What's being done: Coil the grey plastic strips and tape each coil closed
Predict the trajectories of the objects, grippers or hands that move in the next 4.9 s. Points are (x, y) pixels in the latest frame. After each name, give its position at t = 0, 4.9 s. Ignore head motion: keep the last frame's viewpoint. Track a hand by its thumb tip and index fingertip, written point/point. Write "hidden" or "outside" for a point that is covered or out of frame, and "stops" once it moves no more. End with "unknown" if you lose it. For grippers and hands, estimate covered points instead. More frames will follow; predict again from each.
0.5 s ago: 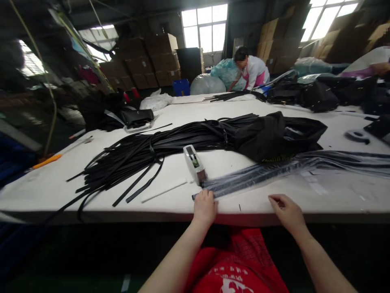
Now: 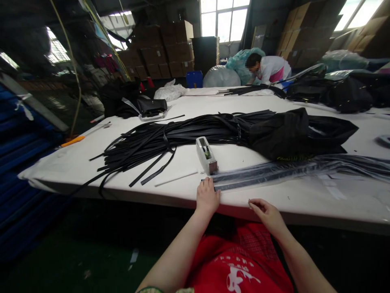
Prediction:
right hand: (251, 205)/(249, 204) (284, 237)/(274, 210)

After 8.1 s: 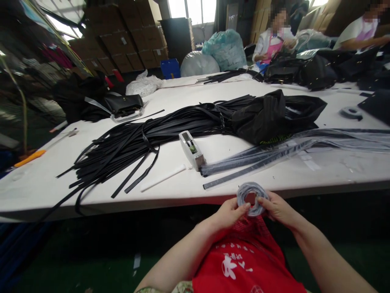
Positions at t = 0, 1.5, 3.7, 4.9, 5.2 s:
grey plastic-sleeved strip: (252, 198) (219, 237) hidden (235, 226) (233, 233)
white tape piece: hidden hidden hidden (262, 187) (252, 218)
left hand: (248, 202)/(250, 204) (217, 231)/(220, 230) unknown
right hand: (255, 199)/(252, 201) (196, 153)/(199, 157) (291, 170)/(294, 174) (282, 188)/(294, 187) (272, 224)/(279, 224)

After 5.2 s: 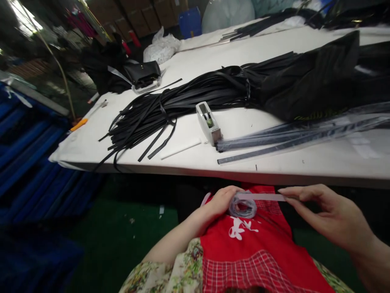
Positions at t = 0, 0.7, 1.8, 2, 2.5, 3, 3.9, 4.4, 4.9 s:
grey plastic-sleeved strip: (243, 206) (243, 206) (247, 208) (244, 208) (245, 210) (243, 211) (236, 182) (237, 181) (232, 175)
white tape piece: (266, 197) (254, 209) (247, 202) (244, 195) (245, 200) (242, 208) (236, 183) (237, 184) (231, 176)
left hand: (237, 189)/(245, 194) (238, 189)/(246, 194) (245, 203)/(246, 208) (243, 198)/(242, 203) (243, 203)/(239, 197) (247, 215)/(244, 208) (237, 188)/(237, 176) (238, 187)/(238, 177) (235, 176)/(232, 172)
right hand: (290, 206)/(298, 208) (267, 225)/(259, 225) (241, 193)/(250, 190) (245, 193)/(253, 189) (246, 201)/(252, 193) (248, 204)/(251, 205) (243, 185)/(245, 197) (240, 185)/(244, 196) (238, 186)/(234, 189)

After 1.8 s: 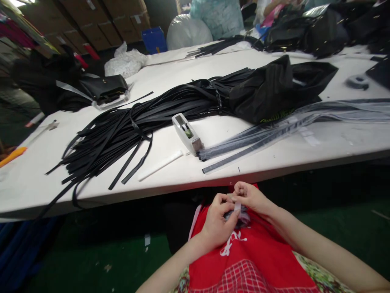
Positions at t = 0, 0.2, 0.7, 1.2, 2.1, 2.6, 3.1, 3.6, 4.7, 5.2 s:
grey plastic-sleeved strip: (239, 214) (235, 215) (238, 215) (238, 217) (226, 188) (227, 188) (221, 184) (228, 187) (230, 187) (259, 163)
white tape piece: (237, 208) (233, 202) (235, 206) (234, 216) (224, 191) (225, 191) (217, 185) (223, 191) (225, 190) hidden
left hand: (236, 210)/(238, 214) (233, 204)/(234, 210) (234, 210)/(229, 204) (240, 221)/(235, 214) (226, 196)/(223, 184) (226, 194)/(224, 184) (221, 185)/(218, 180) (225, 194)/(224, 186) (226, 192)/(229, 192) unknown
right hand: (231, 200)/(237, 195) (234, 200)/(240, 193) (236, 207)/(240, 197) (238, 210)/(242, 210) (231, 192)/(235, 204) (228, 193)/(234, 202) (227, 194)/(223, 197) (224, 194)/(224, 196) (237, 195)/(230, 193) (258, 166)/(259, 163)

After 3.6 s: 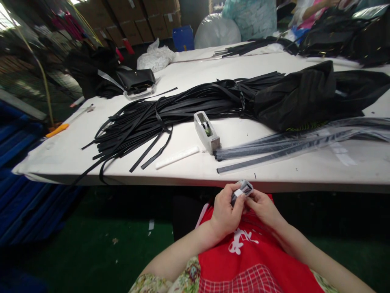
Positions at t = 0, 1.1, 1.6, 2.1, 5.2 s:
grey plastic-sleeved strip: (243, 191) (245, 191) (272, 175) hidden (361, 104)
grey plastic-sleeved strip: (289, 151) (289, 151) (289, 151) (289, 151) (263, 197)
left hand: (242, 196)/(241, 188) (243, 195)/(246, 195) unknown
right hand: (241, 196)/(239, 199) (254, 200)/(246, 197) (283, 175)/(283, 173) (386, 137)/(386, 131) (286, 209)/(280, 181)

